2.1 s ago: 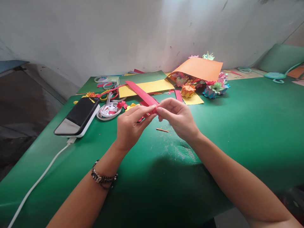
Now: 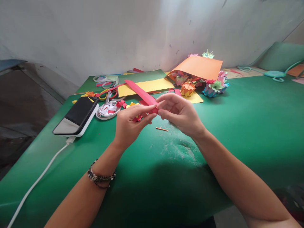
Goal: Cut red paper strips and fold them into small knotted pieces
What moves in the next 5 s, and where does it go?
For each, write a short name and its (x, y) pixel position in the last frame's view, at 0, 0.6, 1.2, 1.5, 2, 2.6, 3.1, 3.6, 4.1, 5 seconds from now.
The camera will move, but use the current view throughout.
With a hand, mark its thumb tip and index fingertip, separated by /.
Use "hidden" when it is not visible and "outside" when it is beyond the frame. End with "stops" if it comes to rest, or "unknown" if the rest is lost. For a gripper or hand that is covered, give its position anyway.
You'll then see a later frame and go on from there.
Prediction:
small folded red paper strip: (155, 110) (156, 112) (156, 109) (154, 108) (156, 111) (157, 116) (156, 113) (158, 114) (157, 116) (156, 109)
left hand: (157, 114)/(159, 108) (158, 115)/(161, 110) (157, 114)/(157, 106) (156, 114)/(156, 107) (158, 115)/(160, 110) (161, 119)/(162, 117) (158, 116)/(161, 111) (160, 118)/(161, 113) (160, 118)/(161, 117) (158, 112)/(154, 113)
right hand: (157, 112)/(158, 103) (156, 110)/(155, 108) (158, 109)/(160, 108) (156, 108)/(158, 109) (156, 109)/(158, 105) (156, 114)/(155, 109) (157, 112)/(155, 109) (160, 113)/(155, 110) (157, 114)/(158, 112) (156, 111)/(157, 109)

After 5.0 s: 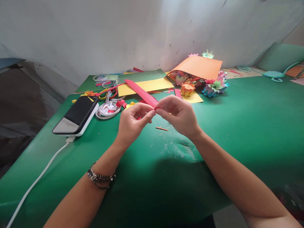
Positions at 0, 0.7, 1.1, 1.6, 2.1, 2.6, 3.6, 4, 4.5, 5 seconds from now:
left hand: (158, 112)/(154, 113) (153, 111)/(152, 115) (152, 112)/(153, 115) (151, 112)/(153, 116) (149, 111)/(148, 114) (156, 108)/(151, 112) (155, 108)/(151, 115) (154, 110)/(152, 116) (158, 112)/(156, 107) (155, 112)/(155, 108)
right hand: (156, 111)/(157, 109) (154, 114)/(150, 107) (156, 115)/(149, 113) (155, 114)/(151, 111) (153, 115)/(152, 109) (154, 114)/(151, 106) (154, 112)/(152, 105) (153, 111)/(153, 113) (156, 107)/(159, 108) (156, 108)/(156, 109)

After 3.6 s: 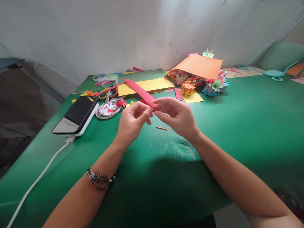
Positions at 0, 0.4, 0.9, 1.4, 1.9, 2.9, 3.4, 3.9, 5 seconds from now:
small folded red paper strip: (155, 108) (154, 110) (157, 107) (154, 108) (153, 110) (155, 112) (146, 105) (140, 113) (152, 103)
left hand: (155, 107)/(151, 115) (154, 110)/(152, 115) (158, 111)/(156, 107) (155, 112)/(155, 107) (158, 114)/(157, 106) (159, 110)/(153, 112) (143, 98)/(144, 107) (141, 103)/(142, 114) (94, 108)/(70, 96)
right hand: (154, 112)/(152, 105) (153, 111)/(153, 112) (156, 106)/(159, 107) (156, 107)/(156, 109) (155, 109)/(154, 108) (152, 112)/(155, 114) (146, 105)/(147, 106) unknown

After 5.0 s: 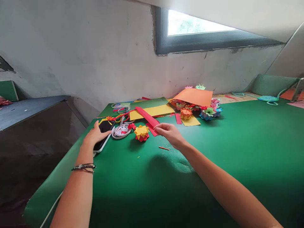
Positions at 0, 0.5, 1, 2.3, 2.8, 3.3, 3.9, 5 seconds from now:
left hand: (113, 130)/(97, 121) (131, 123)/(126, 113) (160, 132)/(156, 129) (158, 132)/(157, 129) (159, 133)/(157, 129) (159, 132)/(157, 129) (158, 132)/(157, 129) (157, 132)/(156, 129)

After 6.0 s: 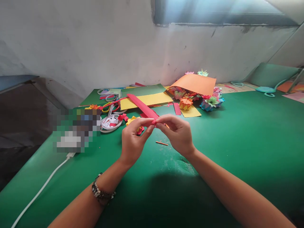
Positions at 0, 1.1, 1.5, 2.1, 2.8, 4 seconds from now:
small folded red paper strip: (154, 122) (159, 119) (158, 118) (157, 120) (156, 122) (152, 123)
left hand: (154, 126)/(155, 120) (68, 132)/(70, 130) (72, 134)/(71, 128) (71, 116)/(65, 117) (158, 125)/(156, 123) (152, 127)/(154, 125)
right hand: (156, 125)/(155, 124) (160, 117)/(161, 119) (159, 119)/(160, 119) (158, 119)/(158, 120) (157, 121)/(156, 123) (154, 124)/(154, 124)

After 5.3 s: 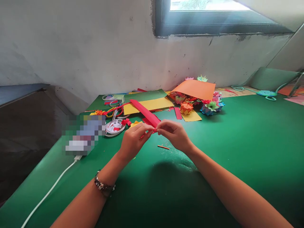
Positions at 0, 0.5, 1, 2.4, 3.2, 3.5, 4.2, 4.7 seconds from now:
small folded red paper strip: (155, 130) (155, 130) (152, 130) (155, 130) (157, 130) (154, 129) (154, 130) (148, 127)
left hand: (153, 130)/(154, 132) (152, 130)/(154, 133) (152, 132)/(152, 132) (151, 130)/(153, 132) (155, 132)/(153, 133) (157, 134)/(153, 128) (154, 131)/(154, 131) (150, 125)/(149, 119)
right hand: (155, 130)/(156, 131) (155, 131)/(156, 132) (155, 133)/(154, 128) (158, 126)/(158, 128) (159, 127)/(160, 127) (155, 130)/(157, 129) (154, 133)/(153, 129) (160, 153)/(160, 148)

